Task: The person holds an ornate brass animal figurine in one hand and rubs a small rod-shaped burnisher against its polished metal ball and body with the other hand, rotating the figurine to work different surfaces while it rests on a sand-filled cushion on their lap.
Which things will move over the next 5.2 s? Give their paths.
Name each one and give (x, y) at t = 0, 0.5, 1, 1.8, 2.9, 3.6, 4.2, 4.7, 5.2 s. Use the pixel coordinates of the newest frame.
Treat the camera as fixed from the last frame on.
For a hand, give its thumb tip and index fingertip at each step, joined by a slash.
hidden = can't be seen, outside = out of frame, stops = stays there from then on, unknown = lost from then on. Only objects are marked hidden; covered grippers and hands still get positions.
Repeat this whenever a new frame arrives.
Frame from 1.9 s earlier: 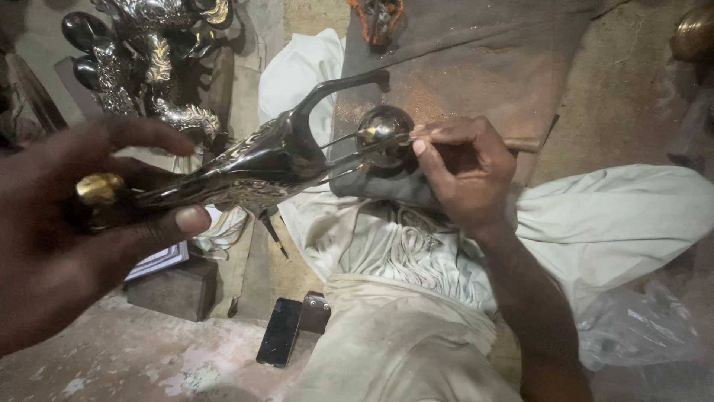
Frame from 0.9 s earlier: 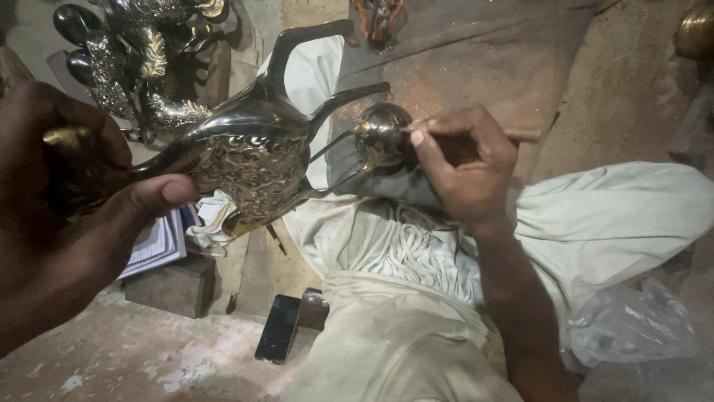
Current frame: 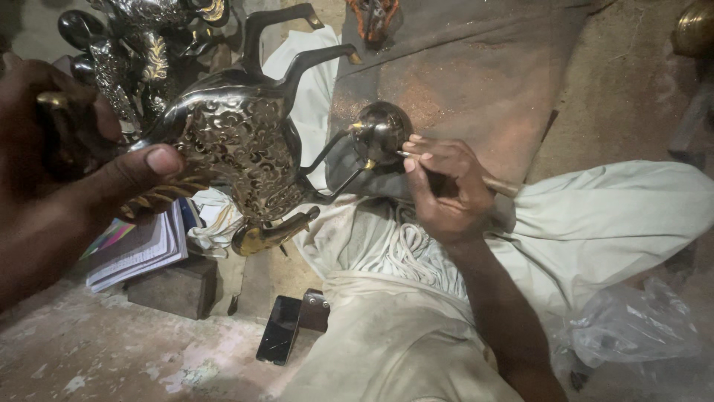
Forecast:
ornate brass horse figurine on a ball: (236, 140) (269, 147) (259, 144) (254, 135) (264, 169) (269, 173) (264, 177) (266, 176) (267, 168)
rod-shaped burnisher: (460, 173) (470, 93) (470, 105) (458, 171) (464, 89) (466, 98) (464, 123) (463, 114) (468, 130)
left hand: (173, 156)/(104, 108) (193, 175)/(136, 127) (188, 179)/(127, 130) (183, 150)/(107, 35) (125, 213)/(137, 181) (145, 219)/(130, 194) (127, 255)/(127, 229) (139, 252)/(135, 212) (160, 244)/(146, 245)
right hand: (410, 162)/(423, 161) (418, 112)/(434, 99) (420, 120)/(433, 111) (418, 159)/(434, 151) (416, 115)/(430, 104) (416, 124)/(429, 115) (414, 133)/(430, 124) (411, 128)/(425, 120) (416, 137)/(429, 131)

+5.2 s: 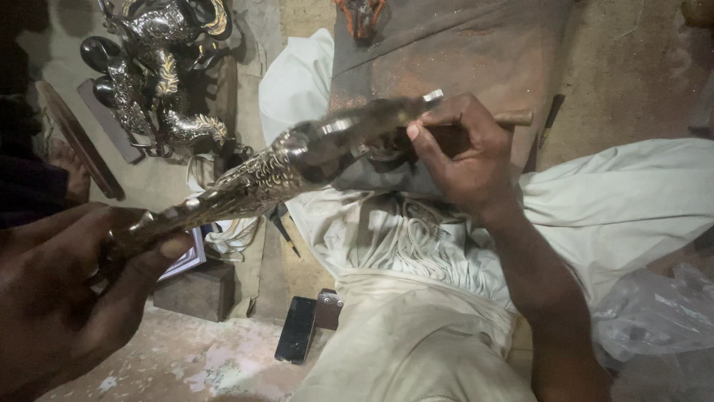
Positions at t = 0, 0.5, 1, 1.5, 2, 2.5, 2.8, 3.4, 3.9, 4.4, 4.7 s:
ornate brass horse figurine on a ball: (273, 170) (270, 161) (292, 176) (288, 180) (287, 180) (287, 183) (288, 177) (291, 164) (275, 152) (265, 141) (263, 126)
rod-shaped burnisher: (469, 119) (460, 143) (470, 107) (459, 73) (460, 75) (462, 88) (465, 94) (467, 113) (467, 132) (459, 156) (451, 164)
left hand: (175, 246)/(163, 247) (163, 233)/(166, 220) (194, 290)/(187, 205) (168, 237)/(187, 233) (183, 267)/(198, 238) (174, 269)/(181, 216) (171, 254)/(173, 217) (188, 234)/(156, 191) (181, 214)/(134, 194) (187, 179)/(135, 179) (183, 163)/(148, 148)
right hand: (417, 130)/(429, 124) (412, 142)/(425, 134) (424, 115)/(440, 107) (411, 106)/(426, 91) (411, 107)/(427, 96) (416, 111)/(427, 103) (413, 115)/(428, 109) (416, 124)/(430, 116) (416, 138)/(430, 128) (412, 151)/(426, 142) (407, 152)/(422, 149)

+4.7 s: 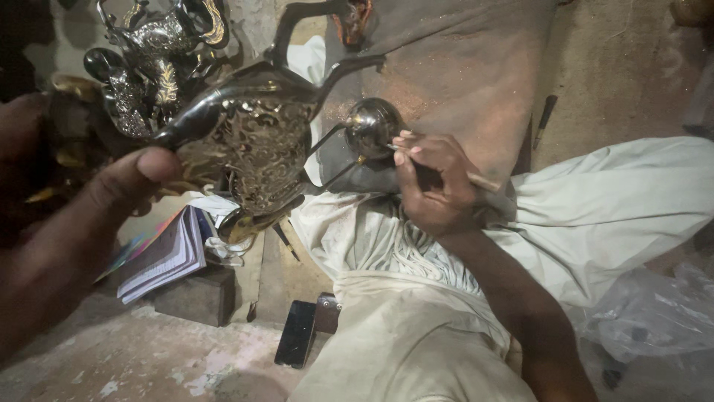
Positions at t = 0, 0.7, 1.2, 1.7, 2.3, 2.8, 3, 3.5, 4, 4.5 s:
ornate brass horse figurine on a ball: (257, 132) (215, 141) (250, 160) (251, 160) (254, 159) (246, 156) (247, 159) (247, 161) stops
rod-shaped burnisher: (444, 166) (441, 128) (445, 146) (448, 139) (450, 126) (450, 129) (449, 130) (450, 138) (455, 128) (458, 140)
left hand: (178, 168)/(145, 155) (136, 165)/(126, 148) (201, 176)/(189, 171) (185, 170)/(200, 164) (198, 172)/(205, 161) (190, 177)/(193, 162) (190, 173)/(194, 161) (190, 178)/(198, 164) (190, 198)/(199, 163) (192, 200)/(193, 164)
right hand: (401, 155)/(416, 152) (403, 130)/(417, 119) (406, 148)/(422, 134) (409, 140)/(423, 129) (410, 127)/(425, 116) (408, 131)/(422, 126) (408, 135)/(422, 126) (409, 140)/(423, 136) (415, 133)/(427, 126) (418, 144)/(427, 138)

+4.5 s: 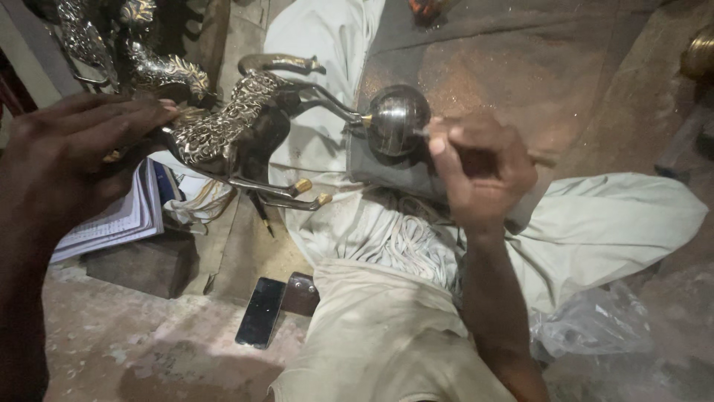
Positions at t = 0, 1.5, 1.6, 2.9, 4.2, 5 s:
ornate brass horse figurine on a ball: (240, 125) (227, 104) (227, 104) (230, 101) (231, 101) (244, 104)
rod-shaped burnisher: (486, 145) (485, 136) (485, 138) (484, 131) (481, 151) (481, 167)
left hand: (161, 155)/(170, 111) (186, 133)/(111, 71) (181, 136)/(111, 75) (188, 111)/(120, 66) (191, 93)/(153, 56) (195, 82)/(153, 108)
right hand: (441, 140)/(455, 137) (444, 132)/(466, 127) (443, 132)/(463, 132) (440, 125)/(461, 122) (434, 142)/(456, 139) (429, 155)/(448, 153)

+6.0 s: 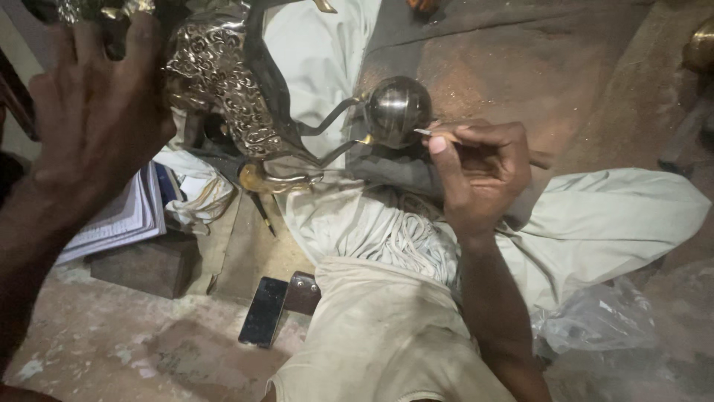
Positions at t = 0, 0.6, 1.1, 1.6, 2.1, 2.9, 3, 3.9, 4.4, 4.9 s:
ornate brass horse figurine on a ball: (236, 89) (252, 107) (255, 116) (254, 127) (254, 134) (236, 126) (236, 122) (244, 119) (247, 122) (249, 123)
rod-shaped burnisher: (482, 146) (493, 137) (493, 132) (490, 140) (494, 128) (490, 149) (490, 149) (487, 163) (490, 157) (495, 130)
left hand: (151, 90)/(139, 17) (191, 90)/(222, 79) (184, 118)/(219, 82) (187, 134)/(220, 96) (200, 152)/(226, 112) (206, 165)/(211, 141) (212, 167)/(225, 138) (219, 171)/(204, 162) (218, 174)/(197, 174) (224, 175)/(192, 174)
right hand: (443, 138)/(468, 132) (447, 129)/(474, 128) (444, 125)/(466, 119) (446, 134)/(465, 132) (447, 124)/(463, 125) (443, 139)/(459, 136) (443, 142)/(458, 136) (436, 151)/(452, 151) (437, 148)/(453, 145) (449, 123)/(468, 122)

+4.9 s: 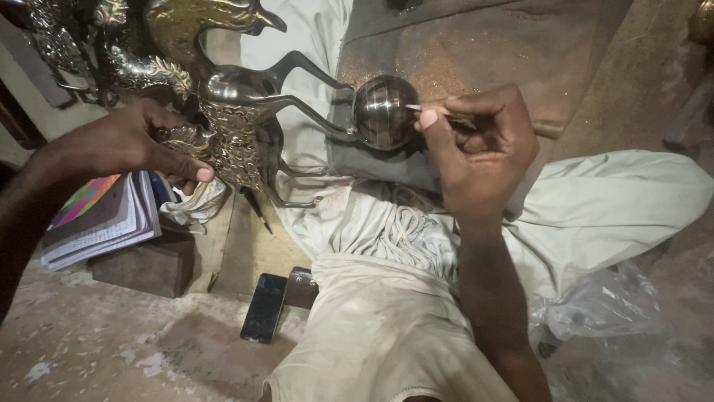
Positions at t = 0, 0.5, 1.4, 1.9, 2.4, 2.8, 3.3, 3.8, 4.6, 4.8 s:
ornate brass horse figurine on a ball: (236, 121) (234, 123) (230, 119) (233, 127) (236, 134) (233, 134) (230, 128) (216, 126) (208, 115) (209, 113)
rod-shaped burnisher: (485, 118) (481, 132) (477, 112) (476, 113) (469, 97) (469, 107) (468, 110) (469, 109) (465, 128) (465, 130)
left hand: (214, 175)/(183, 175) (212, 174)/(180, 173) (202, 196)/(179, 103) (165, 144)/(210, 137) (176, 165)/(202, 151) (162, 154)/(196, 143) (150, 168)/(183, 127) (152, 158)/(181, 110) (170, 147)/(184, 103) (159, 146)/(159, 79)
right hand: (437, 113)/(457, 111) (426, 131)/(448, 123) (429, 111)/(457, 102) (425, 110)/(451, 100) (416, 99)/(439, 92) (418, 110)/(436, 108) (418, 112)/(439, 107) (421, 109)/(441, 105) (414, 128)/(434, 124) (414, 131)/(433, 125)

